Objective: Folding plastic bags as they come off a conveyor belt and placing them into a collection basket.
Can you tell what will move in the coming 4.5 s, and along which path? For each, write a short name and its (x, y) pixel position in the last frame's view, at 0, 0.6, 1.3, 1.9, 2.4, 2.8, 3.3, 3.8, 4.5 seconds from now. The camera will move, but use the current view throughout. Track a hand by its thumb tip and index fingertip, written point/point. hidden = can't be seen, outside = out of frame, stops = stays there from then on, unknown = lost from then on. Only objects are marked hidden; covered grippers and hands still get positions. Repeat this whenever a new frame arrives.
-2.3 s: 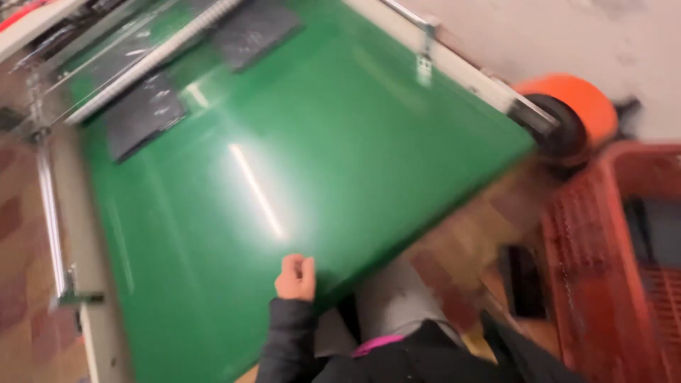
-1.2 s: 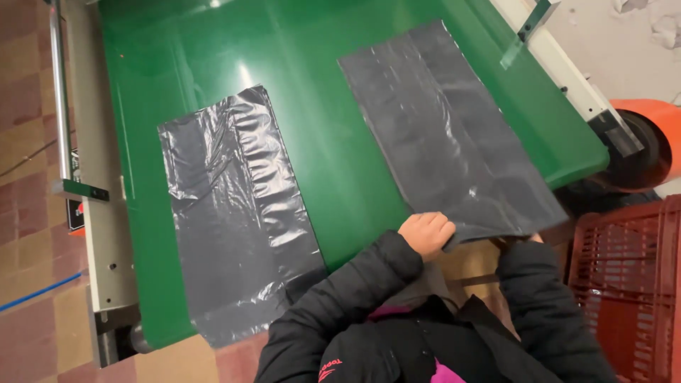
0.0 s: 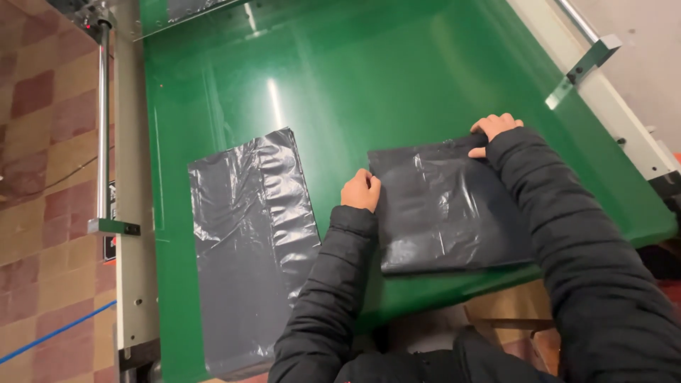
dark gray plastic bag: (452, 205) (430, 206) (450, 205) (465, 218) (483, 217) stops
dark gray plastic bag: (253, 250) (253, 250) (253, 250) (253, 250) (253, 250) (244, 262) (212, 291) (263, 230) (249, 234)
left hand: (374, 176)/(370, 178) (338, 175)/(374, 174) (399, 246)/(397, 242) (432, 212)/(418, 212) (345, 332)/(341, 331) (230, 350)/(240, 353) (166, 328)/(178, 313) (226, 230)/(211, 219) (191, 229)/(235, 218)
right hand: (470, 154)/(473, 127) (484, 198)/(482, 196) (453, 248)/(440, 231) (485, 249)/(491, 238) (432, 319)/(440, 317) (341, 327)/(341, 331) (359, 250)/(351, 239) (306, 171)/(311, 164) (311, 210)/(303, 206)

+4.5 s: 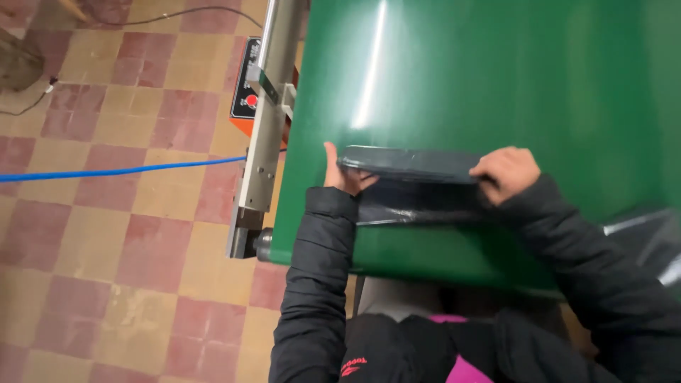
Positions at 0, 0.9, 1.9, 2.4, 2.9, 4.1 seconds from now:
dark gray plastic bag: (649, 243) (649, 243) (635, 184) (605, 192) outside hidden
dark gray plastic bag: (413, 183) (460, 203) outside outside outside hidden
left hand: (326, 144)/(368, 147) (431, 240)/(427, 234) (671, 165)/(647, 152) (667, 189)/(657, 162) outside (614, 230)/(594, 239)
right hand: (480, 178)/(475, 172) (428, 242)/(415, 231) outside outside outside unknown

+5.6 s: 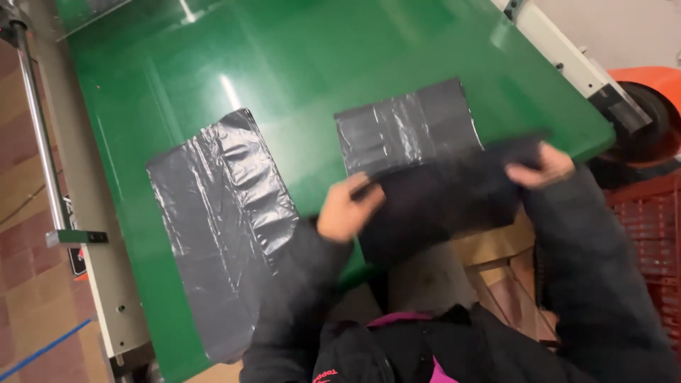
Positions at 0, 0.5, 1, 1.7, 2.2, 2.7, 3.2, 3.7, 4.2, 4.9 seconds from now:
dark gray plastic bag: (431, 176) (408, 157) (404, 155) (415, 154) (429, 156) (423, 182) (400, 184) (394, 187) (405, 180) (405, 180)
dark gray plastic bag: (226, 229) (226, 229) (226, 229) (226, 229) (226, 229) (226, 229) (226, 229) (226, 229) (228, 216) (267, 233)
left hand: (382, 192)/(378, 188) (341, 133)/(332, 131) (374, 147)/(381, 142) (364, 158)/(342, 142) (429, 187)/(418, 154) (388, 225)/(384, 192) (360, 176)/(371, 198) (352, 207)/(333, 211) (186, 340)/(197, 331) (153, 273)/(176, 260)
right hand: (511, 170)/(508, 154) (436, 108)/(453, 86) (419, 113)/(418, 96) (459, 178)/(453, 163) (435, 181)/(442, 158) (446, 185)/(462, 151) (412, 221)/(406, 214) (413, 199)/(435, 184) (324, 286)/(328, 273) (351, 161)/(329, 169)

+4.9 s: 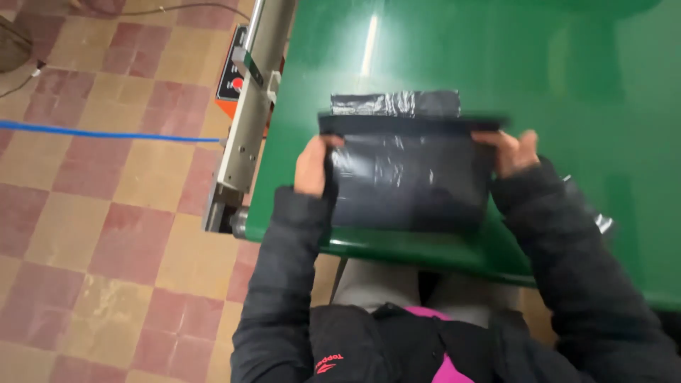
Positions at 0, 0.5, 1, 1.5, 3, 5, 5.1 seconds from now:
dark gray plastic bag: (587, 211) (587, 211) (587, 211) (587, 211) (609, 145) hidden hidden
dark gray plastic bag: (406, 165) (406, 157) (402, 152) (412, 147) (610, 140) hidden hidden
left hand: (320, 147)/(337, 146) (351, 131)/(347, 121) (332, 125)/(362, 129) (365, 164)/(346, 136) (593, 121)/(569, 119) (542, 212)/(548, 178) (543, 219)/(557, 178)
right hand: (520, 136)/(488, 134) (440, 105)/(447, 85) (441, 105)/(439, 95) (459, 168)/(454, 161) (650, 144)/outside unknown

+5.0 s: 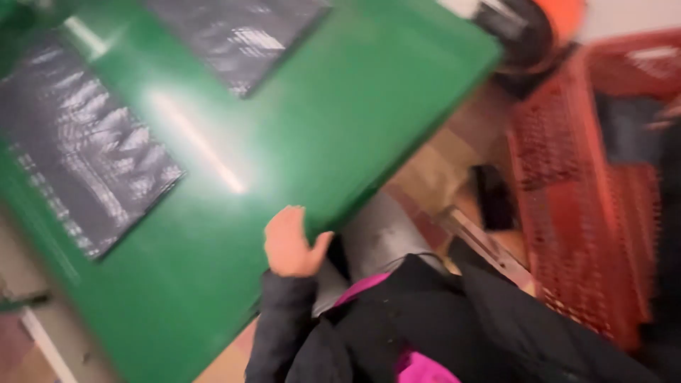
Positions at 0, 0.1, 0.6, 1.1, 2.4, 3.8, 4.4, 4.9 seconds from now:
dark gray plastic bag: (236, 27) (236, 27) (279, 149) (274, 175) (259, 160) (269, 196) (265, 214) (229, 294)
left hand: (324, 232)/(300, 208) (333, 232)/(307, 201) (336, 230)/(334, 226) (209, 176)/(219, 175) (202, 187)/(239, 169) (283, 211)/(296, 214) (272, 200)/(255, 204) outside

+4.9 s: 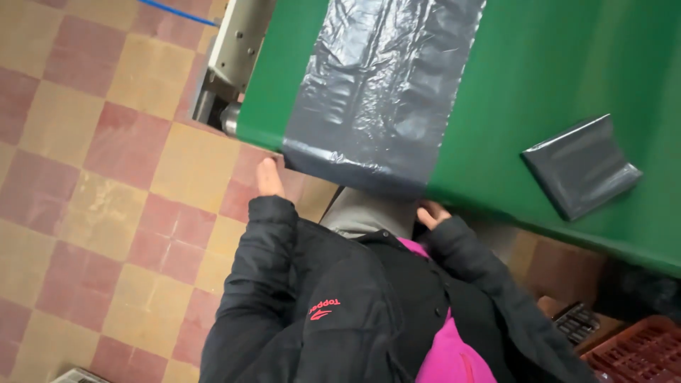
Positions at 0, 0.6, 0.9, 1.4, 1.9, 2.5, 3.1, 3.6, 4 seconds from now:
dark gray plastic bag: (383, 80) (401, 145) (442, 92) (416, 109) (410, 108) (404, 113) (438, 126) (448, 114) (547, 127)
left hand: (270, 160)/(277, 159) (318, 198)/(304, 198) (365, 63)/(366, 51) (369, 71)/(363, 42) (337, 38)/(374, 66) (345, 124)/(340, 85) (396, 149)/(395, 150) (440, 82)/(422, 76) (534, 101)/(532, 88)
right hand: (420, 212)/(419, 203) (492, 250)/(492, 232) (532, 87)/(506, 82) (465, 64)/(482, 42) (453, 75)/(454, 70) (451, 151)/(449, 142) (407, 174)/(401, 157) (463, 135)/(459, 134) (570, 142)/(619, 138)

